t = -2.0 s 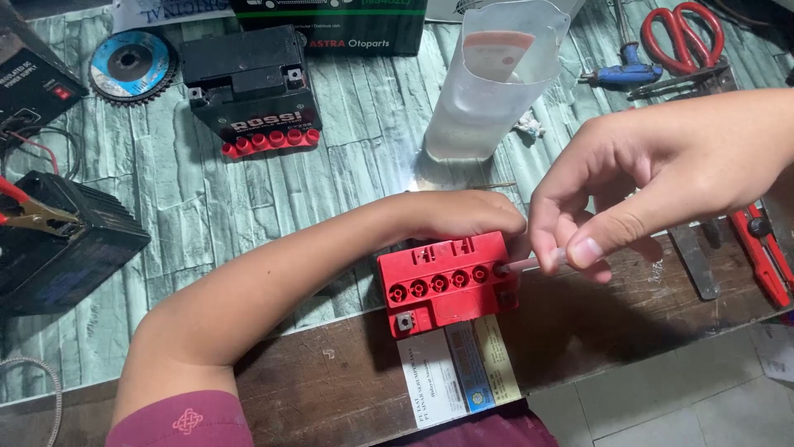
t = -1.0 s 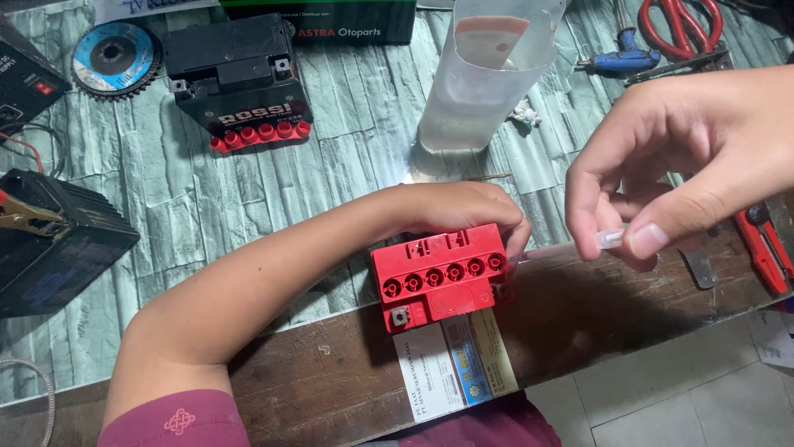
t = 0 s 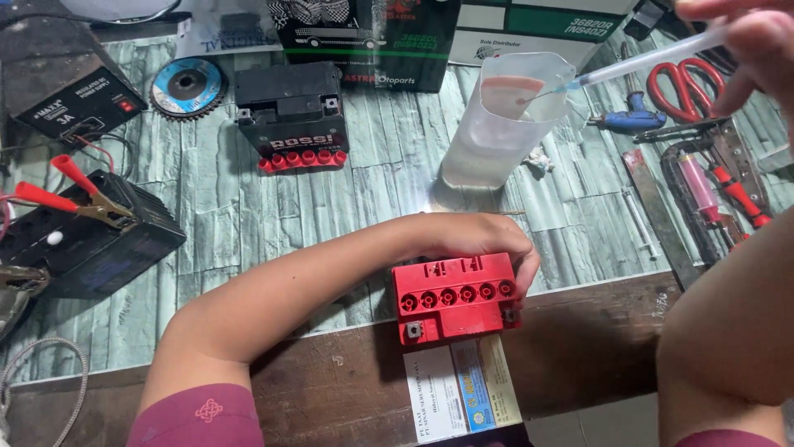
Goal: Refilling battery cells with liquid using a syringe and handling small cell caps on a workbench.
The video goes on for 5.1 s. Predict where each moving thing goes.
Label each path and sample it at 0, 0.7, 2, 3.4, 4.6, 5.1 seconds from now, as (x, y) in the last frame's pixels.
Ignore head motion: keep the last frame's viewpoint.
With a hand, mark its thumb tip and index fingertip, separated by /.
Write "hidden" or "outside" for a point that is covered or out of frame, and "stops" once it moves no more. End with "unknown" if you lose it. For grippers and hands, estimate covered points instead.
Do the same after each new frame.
clear plastic syringe with white plunger: (645, 62) (552, 95) (544, 94) (540, 98) (540, 98) (570, 77)
left hand: (527, 258)/(513, 299) (567, 165)/(520, 179) (546, 106)/(534, 98) (538, 112)/(526, 107) (541, 105)/(527, 115) (572, 99)/(564, 87)
right hand: (739, 23)/(696, 16) (556, 70)/(592, 60) (553, 91)/(558, 58) (573, 69)/(587, 22) (592, 18)/(642, 14) outside/(701, 14)

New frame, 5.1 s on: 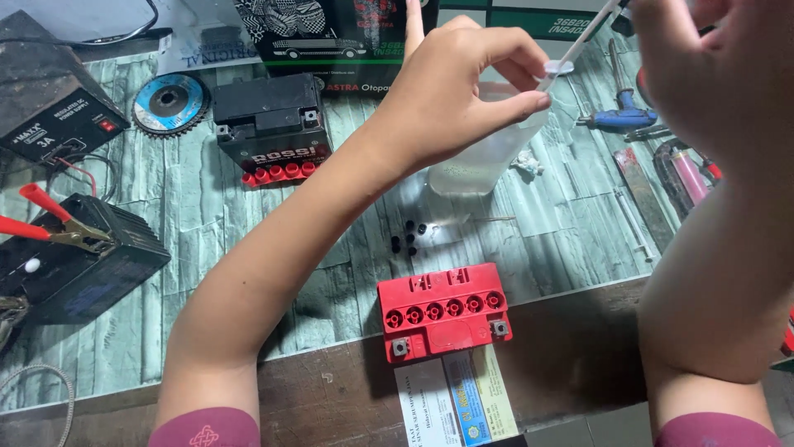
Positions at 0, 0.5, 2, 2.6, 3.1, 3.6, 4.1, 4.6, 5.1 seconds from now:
clear plastic syringe with white plunger: (548, 78) (573, 59) (616, 289) (565, 300) (528, 301) (517, 302) (524, 301) (521, 294) (514, 300)
left hand: (549, 102)/(540, 90) (551, 97)/(550, 81) (511, 258)/(507, 319) (513, 254)/(509, 315) (513, 254)/(506, 303) (510, 255)/(486, 273) (513, 256)/(502, 304) (510, 256)/(502, 305) (507, 258)/(477, 273)
right hand: outside/(682, 8) outside (764, 238)/(618, 309) (656, 233)/(569, 327) (624, 304)/(531, 322) (593, 296)/(520, 324) (615, 302)/(525, 322) (601, 288)/(515, 309) (589, 308)/(512, 318)

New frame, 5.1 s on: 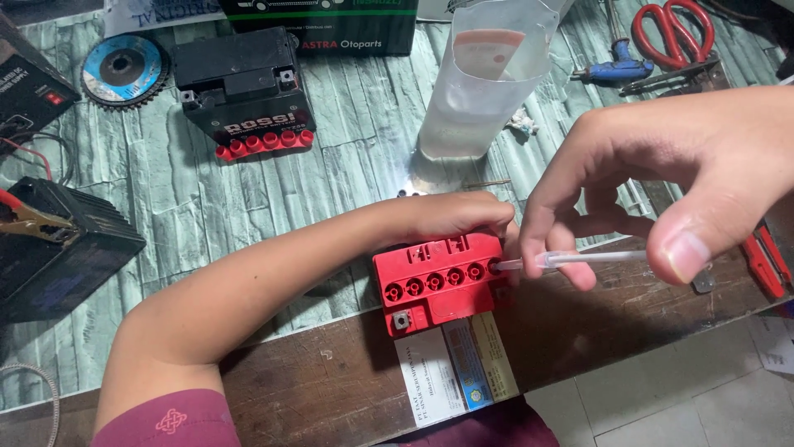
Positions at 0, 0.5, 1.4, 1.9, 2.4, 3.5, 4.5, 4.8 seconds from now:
left hand: (513, 218)/(481, 236) (509, 219)/(480, 231) (509, 220)/(478, 233) (511, 219)/(479, 227) (511, 218)/(480, 225) (513, 216)/(481, 225) (511, 219)/(496, 250) (512, 219)/(502, 254)
right hand: (664, 260)/(538, 279) (653, 259)/(532, 283) (643, 263)/(539, 281) (638, 265)/(545, 282) (629, 262)/(545, 279) (599, 280)/(547, 284) (587, 271)/(552, 280) (586, 265)/(547, 276)

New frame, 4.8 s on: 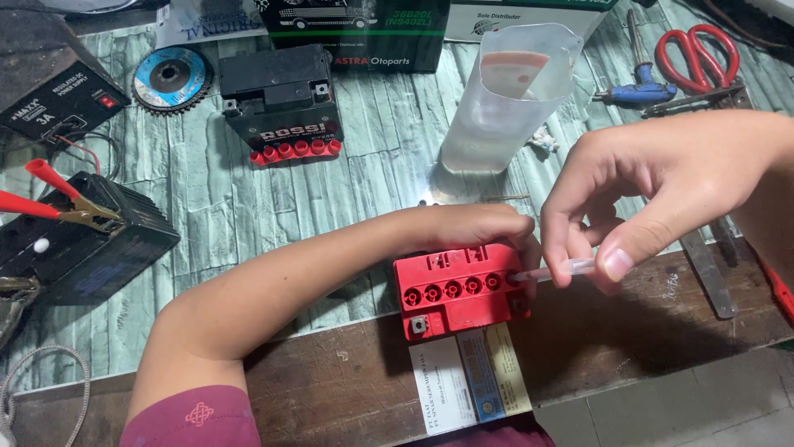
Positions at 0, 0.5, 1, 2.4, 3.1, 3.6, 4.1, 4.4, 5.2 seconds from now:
clear plastic syringe with white plunger: (562, 269) (555, 270) (551, 270) (557, 255) (556, 254) (590, 231) (611, 94) (621, 25) (583, 50)
left hand: (530, 233)/(519, 267) (532, 231)/(527, 270) (530, 233)/(528, 271) (536, 234)/(528, 284) (539, 231)/(536, 292) (531, 234)/(529, 290) (530, 233)/(539, 281) (542, 214)/(554, 249) (583, 73)/(571, 52)
right hand: (602, 275)/(563, 287) (592, 278)/(568, 285) (587, 278)/(574, 284) (571, 261)/(546, 251) (572, 253)/(560, 237) (625, 214)/(616, 194) unknown

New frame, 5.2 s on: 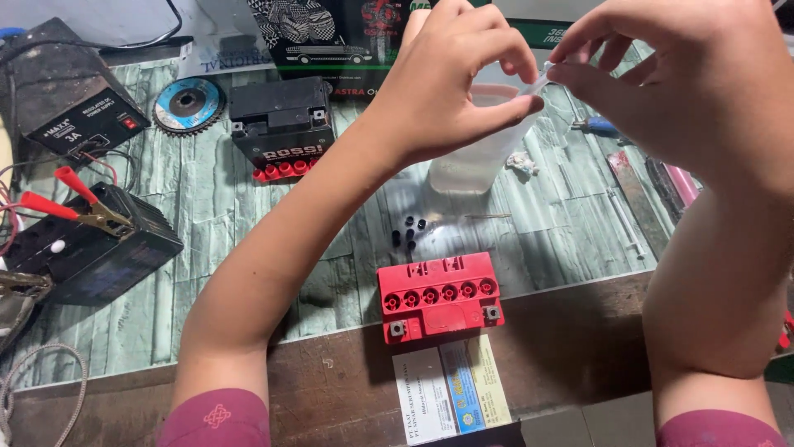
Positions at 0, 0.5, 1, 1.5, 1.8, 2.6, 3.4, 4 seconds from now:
clear plastic syringe with white plunger: (537, 84) (521, 85) (517, 96) (518, 92) (518, 94) (517, 103) (511, 96) (513, 93)
left hand: (538, 104)/(526, 86) (528, 101)/(518, 87) (531, 112)/(511, 99) (525, 112)/(506, 102) (526, 113)/(508, 105) (520, 110)/(508, 109) (519, 108)/(503, 101) (521, 108)/(503, 103)
right hand: (551, 66)/(565, 64) (537, 88)/(532, 73) (521, 89)/(533, 72) (526, 90)/(527, 70) (529, 95)/(527, 75) (531, 96)/(543, 92) (526, 88)/(540, 84) (539, 65)/(547, 60)

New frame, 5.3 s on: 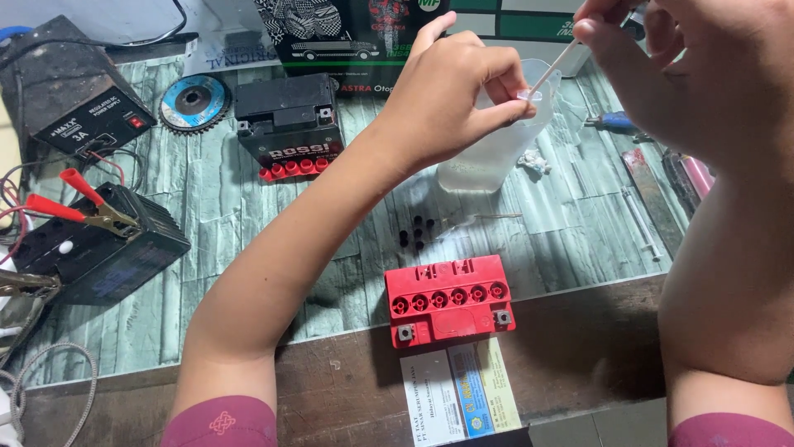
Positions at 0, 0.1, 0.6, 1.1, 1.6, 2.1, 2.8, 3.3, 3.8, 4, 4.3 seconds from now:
clear plastic syringe with white plunger: (527, 96) (528, 95) (520, 82) (550, 95) (531, 122) (568, 100) (619, 283) (562, 253) (530, 264) (516, 275) (484, 287)
left hand: (532, 109)/(512, 103) (532, 110)/(513, 103) (529, 98)/(510, 87) (526, 121)/(523, 109) (515, 123)/(513, 111) (526, 128)/(527, 103) (526, 249)/(513, 291) (526, 246)/(508, 291) (526, 242)/(508, 293) (526, 242)/(504, 286) (520, 243)/(505, 279)
right hand: (592, 21)/(600, 24) (593, 22)/(601, 23) (583, 39)/(596, 41) (631, 34)/(654, 25) (646, 106)/(526, 112) (697, 121)/(558, 90) (639, 297)/(654, 311) (587, 233)/(582, 285) (538, 222)/(550, 299) (536, 232)/(534, 303) (560, 300)/(496, 312)

